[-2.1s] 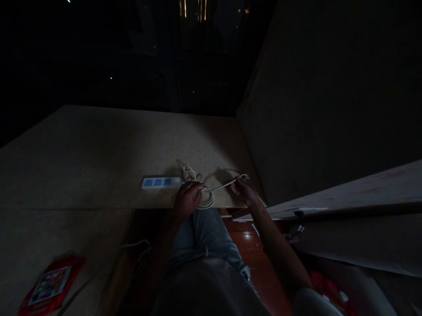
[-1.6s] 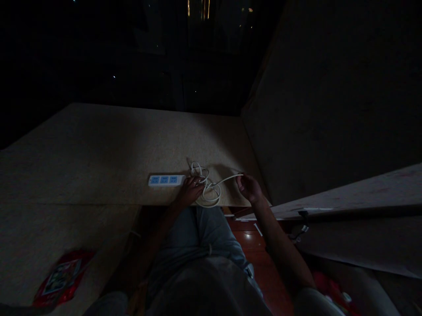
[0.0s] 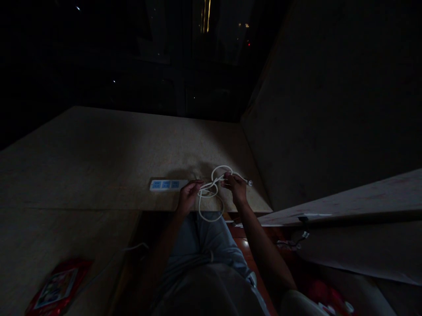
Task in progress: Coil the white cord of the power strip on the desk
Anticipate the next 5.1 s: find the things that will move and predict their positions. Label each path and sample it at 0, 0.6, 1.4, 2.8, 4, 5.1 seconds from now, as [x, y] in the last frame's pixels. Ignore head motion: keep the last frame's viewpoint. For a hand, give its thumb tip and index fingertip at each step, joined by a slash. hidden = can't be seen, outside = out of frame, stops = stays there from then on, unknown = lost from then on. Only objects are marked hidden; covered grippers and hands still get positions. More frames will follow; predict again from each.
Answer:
white power strip with cord: [208, 187] [207, 180] [209, 187] [209, 187] [210, 187] [213, 180]
left hand: [200, 184]/[203, 183] [216, 187]/[217, 183] [208, 197]/[206, 197] [196, 191]/[188, 198] [201, 191]/[196, 203] [228, 183]/[225, 176]
right hand: [227, 174]/[225, 177] [222, 179]/[220, 182] [223, 181]/[223, 183] [224, 180]/[224, 181] [224, 180]/[223, 182] [245, 189]/[229, 197]

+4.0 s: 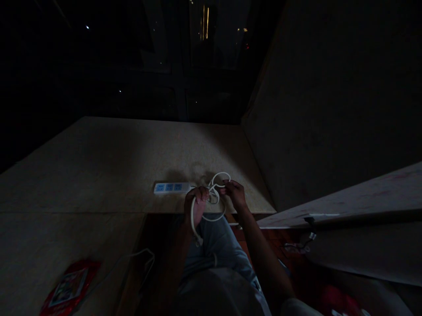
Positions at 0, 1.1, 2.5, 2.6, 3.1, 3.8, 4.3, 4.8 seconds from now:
white power strip with cord: [211, 189] [214, 181] [216, 181] [214, 181] [217, 181] [215, 187] [214, 188] [218, 183]
left hand: [202, 192]/[198, 204] [229, 184]/[225, 177] [215, 176]/[214, 179] [214, 175]/[212, 179] [219, 179]/[218, 182] [211, 199]/[209, 199] [200, 198]/[200, 204] [219, 183]/[218, 176]
right hand: [225, 181]/[225, 184] [246, 190]/[230, 198] [242, 162]/[239, 165] [241, 164]/[239, 162] [222, 179]/[219, 180] [229, 177]/[227, 179] [232, 181]/[230, 183] [227, 184]/[226, 185]

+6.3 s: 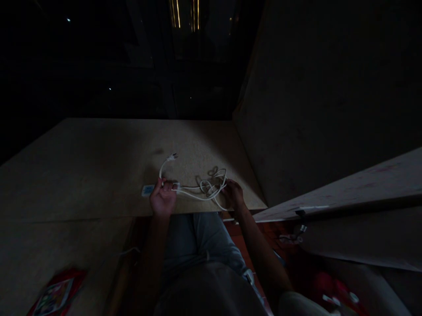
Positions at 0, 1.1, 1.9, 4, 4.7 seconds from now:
white power strip with cord: [202, 189] [212, 186] [222, 186] [199, 187] [199, 192]
left hand: [158, 178]/[162, 182] [186, 166]/[197, 169] [228, 171]/[228, 166] [187, 200]/[187, 200] [192, 209]/[193, 205]

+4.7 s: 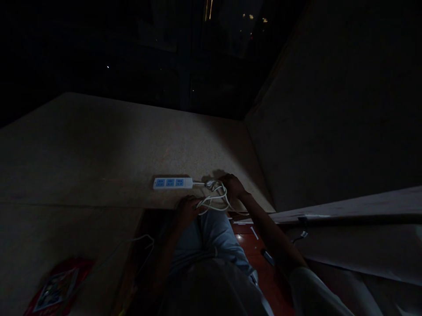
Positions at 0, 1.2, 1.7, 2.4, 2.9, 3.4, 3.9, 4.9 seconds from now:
white power strip with cord: [211, 189] [184, 177] [183, 178] [192, 176] [202, 178] [207, 179] [208, 186] [213, 187]
left hand: [205, 205]/[206, 202] [147, 180]/[147, 181] [161, 180]/[158, 177] [193, 182]/[192, 175] [208, 191]/[204, 184] [210, 197]/[209, 186] [198, 213]/[200, 206] [216, 223]/[212, 226]
right hand: [222, 186]/[217, 182] [298, 131]/[296, 125] [267, 144]/[263, 140] [242, 166]/[239, 160] [212, 182]/[208, 177] [212, 189]/[207, 187] [225, 180]/[221, 180] [229, 177]/[225, 178]

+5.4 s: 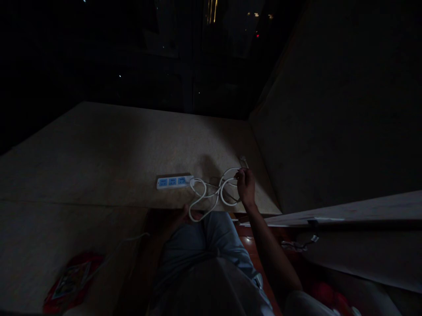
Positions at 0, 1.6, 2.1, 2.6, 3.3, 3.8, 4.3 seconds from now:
white power strip with cord: [211, 191] [195, 179] [191, 179] [193, 177] [224, 170] [217, 173] [218, 166]
right hand: [241, 170]/[238, 172] [253, 171]/[253, 174] unknown

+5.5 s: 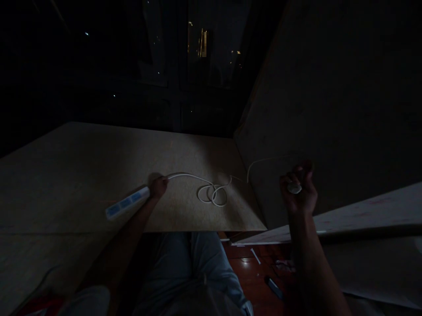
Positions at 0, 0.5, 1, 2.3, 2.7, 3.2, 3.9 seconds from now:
white power strip with cord: [210, 188] [183, 177] [182, 178] [175, 172] [178, 171] [194, 179] [178, 167]
right hand: [307, 170]/[310, 164] [265, 192]/[265, 193] [242, 186]/[241, 184] [227, 162]/[226, 159] [212, 185]/[201, 178] [214, 196]/[210, 195] [245, 183]/[248, 188]

